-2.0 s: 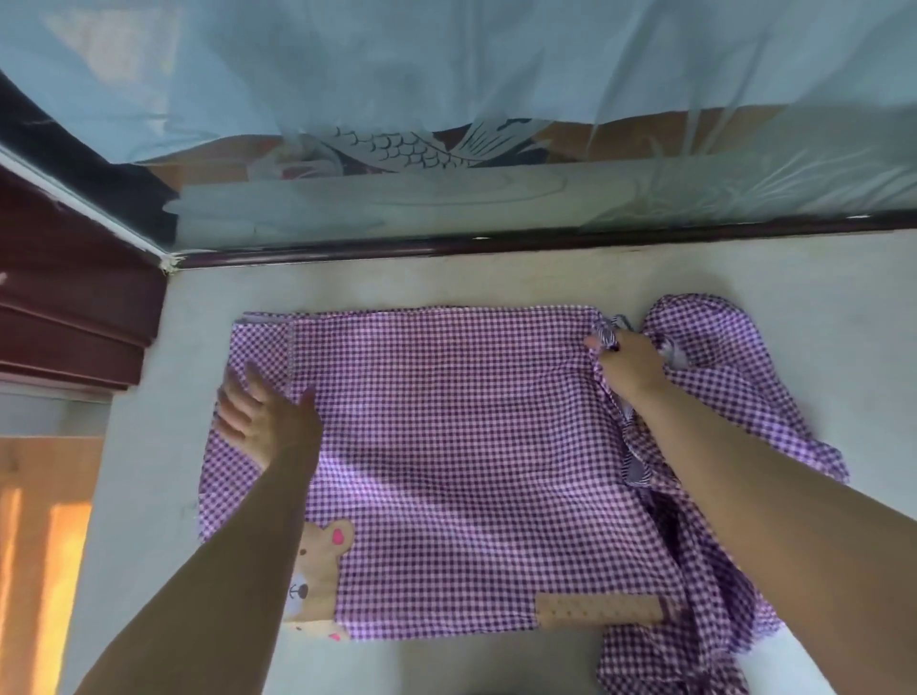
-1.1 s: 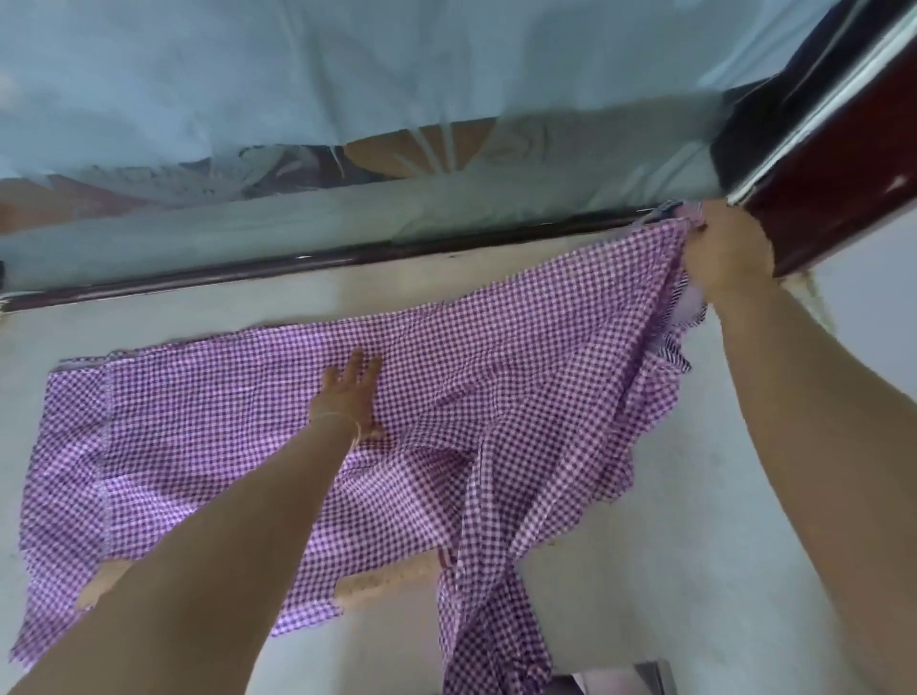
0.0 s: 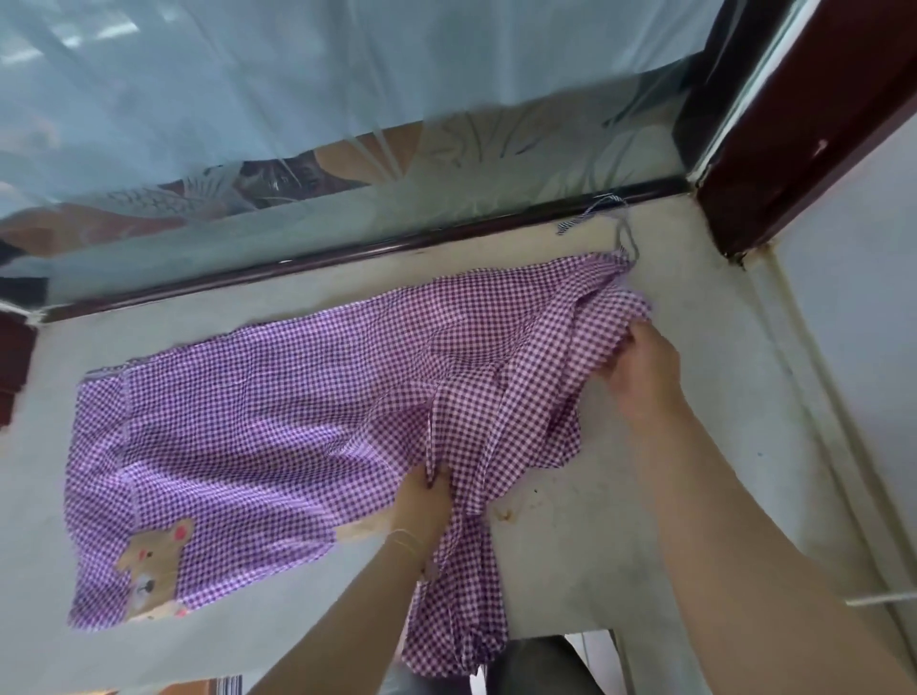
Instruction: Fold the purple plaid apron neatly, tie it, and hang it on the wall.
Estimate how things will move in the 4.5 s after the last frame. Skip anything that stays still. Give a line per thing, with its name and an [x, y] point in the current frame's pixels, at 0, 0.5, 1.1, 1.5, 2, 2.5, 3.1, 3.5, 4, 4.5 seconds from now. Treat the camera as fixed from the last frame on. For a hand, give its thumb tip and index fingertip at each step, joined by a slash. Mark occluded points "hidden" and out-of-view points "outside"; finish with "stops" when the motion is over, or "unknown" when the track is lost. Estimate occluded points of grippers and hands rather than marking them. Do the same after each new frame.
purple plaid apron: [387, 416] [411, 416] [394, 408] [378, 414] [378, 402] [379, 397] [379, 406] [371, 407] [362, 398] [345, 355]
left hand: [443, 459]/[449, 463] [453, 517]/[449, 517] [306, 442]/[315, 438] [344, 364]/[285, 360] [338, 317]/[306, 290] [253, 401]/[258, 402] [460, 519]/[450, 472] [411, 497]/[413, 460] [257, 491]/[266, 478] [205, 338]/[212, 330]
right hand: [624, 322]/[607, 315] [632, 386]/[666, 375] [502, 308]/[507, 313] [483, 314]/[496, 321] [484, 317]/[487, 326] [467, 255]/[484, 261] [566, 375]/[595, 368] [584, 378]/[585, 390] [618, 343]/[614, 349] [588, 236]/[571, 235]

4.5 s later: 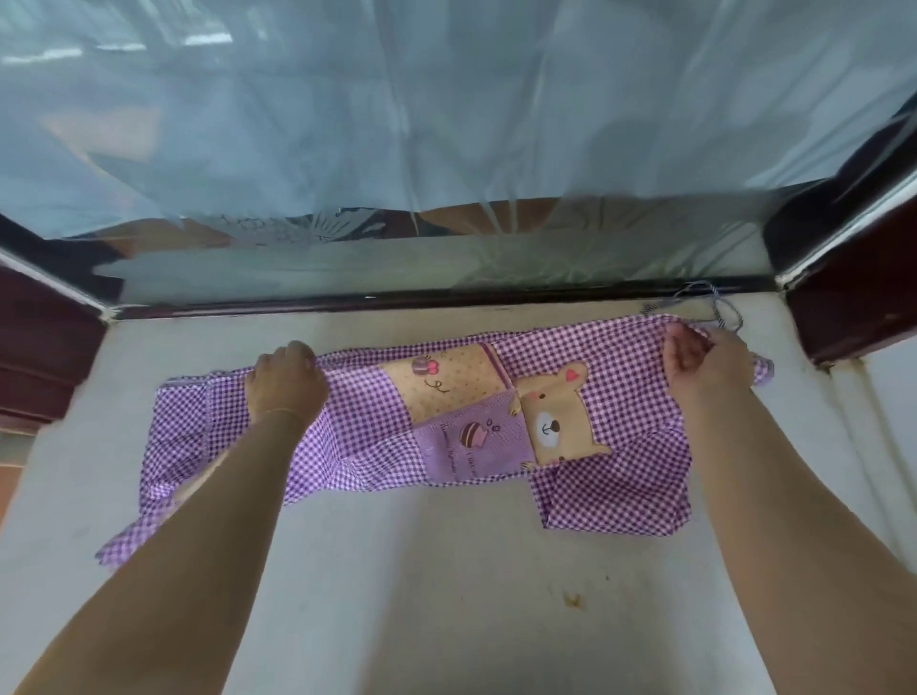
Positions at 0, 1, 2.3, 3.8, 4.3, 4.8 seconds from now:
purple plaid apron: [444, 413] [440, 439] [433, 477] [421, 494] [425, 492] [420, 477]
left hand: [304, 373]/[308, 364] [377, 443]/[370, 441] [200, 665]/outside [321, 678]/[304, 649] [313, 667]/[327, 656] [259, 545]/[269, 540]
right hand: [709, 335]/[687, 330] [552, 440]/[574, 447] [422, 539]/[436, 505] [477, 618]/[459, 588] [545, 605]/[498, 551] [516, 538]/[546, 534]

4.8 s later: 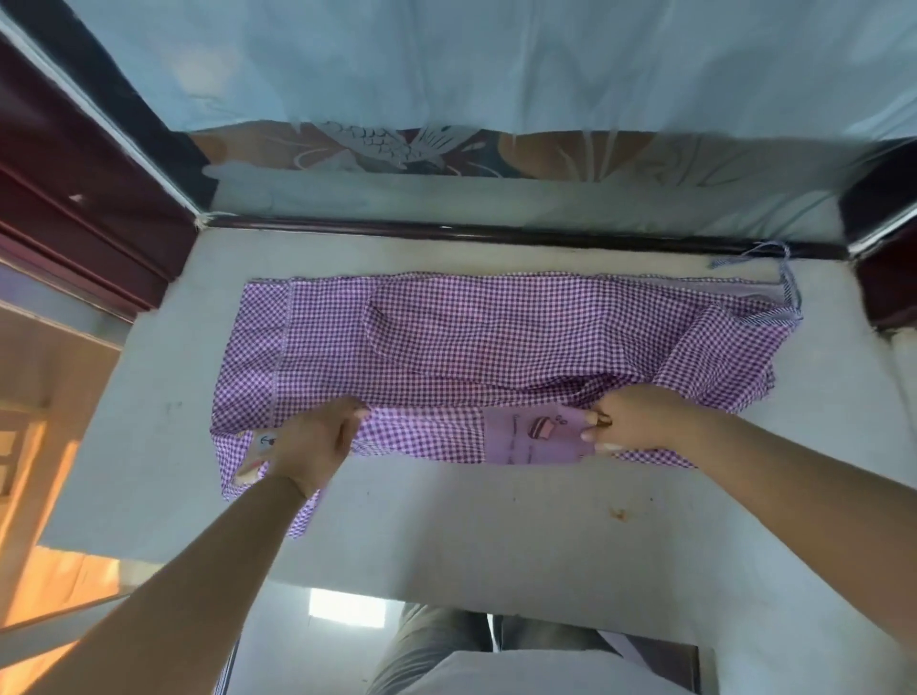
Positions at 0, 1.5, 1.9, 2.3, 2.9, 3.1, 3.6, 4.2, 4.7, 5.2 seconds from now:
purple plaid apron: [502, 373] [493, 333] [503, 324] [503, 333] [552, 406] [563, 412] [568, 411] [573, 409] [556, 410] [566, 408]
left hand: [359, 408]/[362, 410] [560, 341]/[542, 291] [559, 350]/[544, 293] [562, 353]/[546, 293] [609, 426]/[619, 365] [590, 410]/[601, 363] [424, 434]/[440, 385] [308, 429]/[294, 435] [508, 459]/[525, 423] [621, 488]/[627, 429]
right hand: [582, 438]/[609, 438] [600, 292]/[624, 293] [753, 245]/[770, 212] [709, 328]/[774, 360] [809, 424]/[816, 428] [747, 395]/[793, 369] [523, 432]/[532, 399] [513, 433]/[529, 383] [586, 469]/[595, 452] [779, 518]/[785, 532]

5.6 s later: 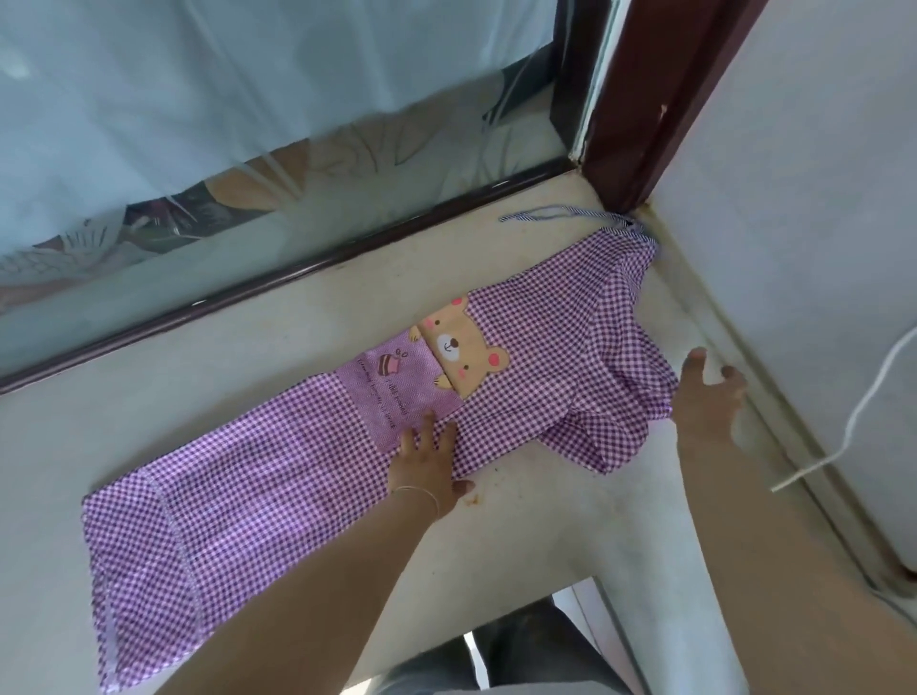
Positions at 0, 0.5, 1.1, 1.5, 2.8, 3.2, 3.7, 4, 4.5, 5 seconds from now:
purple plaid apron: [387, 426] [390, 430] [392, 423] [394, 430] [394, 429] [391, 432] [394, 431] [393, 426] [418, 447] [414, 447]
left hand: [470, 478]/[449, 415] [571, 468]/[545, 430] [560, 418]/[574, 421] [562, 440]/[570, 451] [388, 445]/[361, 442] [312, 466]/[290, 437] [440, 520]/[424, 449] [413, 492]/[395, 442] [341, 478]/[340, 467] [313, 455]/[305, 446]
right hand: [695, 347]/[703, 371] [665, 365]/[679, 399] [666, 337]/[642, 360] [612, 404]/[601, 386] [422, 379]/[407, 427] [446, 399]/[444, 394] [502, 489]/[476, 446] [533, 462]/[501, 420] [503, 439]/[506, 428] [486, 411]/[499, 388]

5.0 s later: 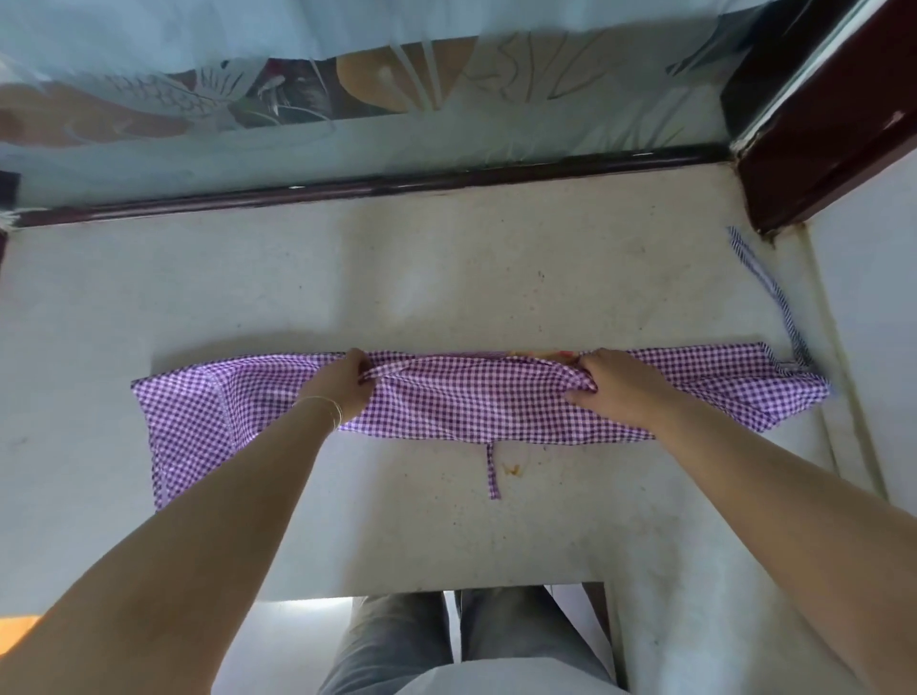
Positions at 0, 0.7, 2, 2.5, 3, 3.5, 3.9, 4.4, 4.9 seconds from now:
purple plaid apron: [473, 401] [479, 397] [451, 396] [418, 399] [400, 400] [401, 402] [421, 397] stops
left hand: [373, 376]/[366, 364] [480, 390]/[465, 349] [224, 410]/[238, 404] [103, 398]/[75, 418] [123, 385]/[124, 385] [212, 410]/[203, 382] [336, 391]/[331, 353] [109, 427]/[96, 451] [233, 402]/[262, 395]
right hand: [559, 390]/[575, 371] [557, 356]/[582, 362] [376, 413]/[449, 362] [373, 416]/[447, 361] [365, 384]/[447, 358] [368, 380]/[449, 361] [384, 375]/[451, 360] [369, 387]/[449, 356] [370, 390]/[450, 357]

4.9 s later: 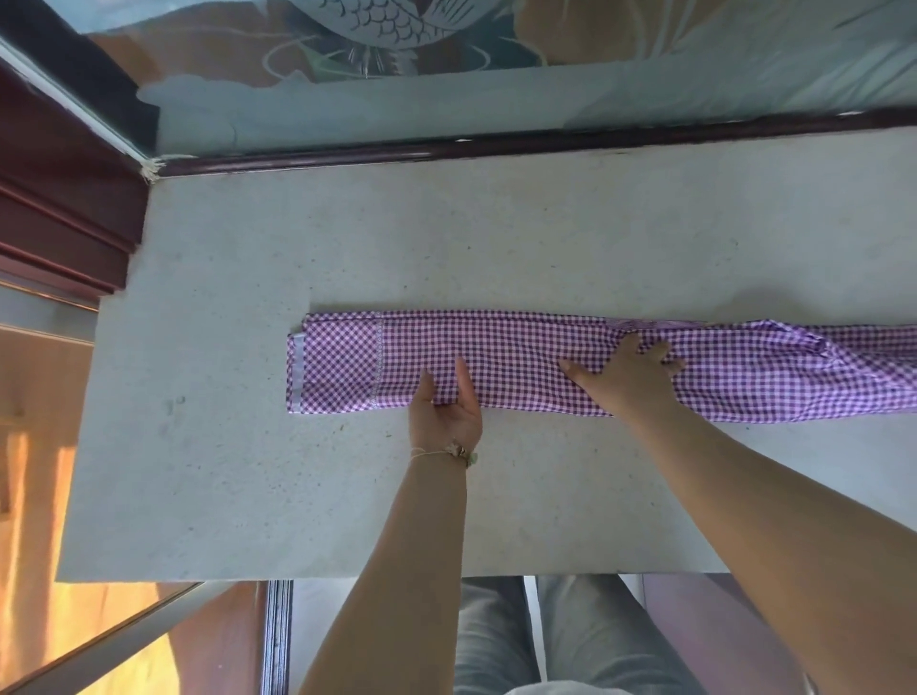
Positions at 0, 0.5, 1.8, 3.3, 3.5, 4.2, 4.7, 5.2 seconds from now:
purple plaid apron: [630, 368] [729, 371] [745, 370] [762, 363] [760, 362] [693, 332] [705, 326] [698, 301]
left hand: [433, 365]/[448, 359] [540, 411]/[521, 378] [612, 378]/[602, 331] [657, 337]/[622, 312] [642, 321]/[609, 305] [592, 433]/[553, 450] [591, 373]/[626, 384] [615, 379]/[595, 384]
right hand: [561, 359]/[640, 327] [585, 355]/[632, 331] [625, 368]/[644, 349] [640, 450]/[636, 410] [619, 457]/[623, 406] [626, 457]/[623, 430] [670, 421]/[660, 411] [688, 397]/[674, 413]

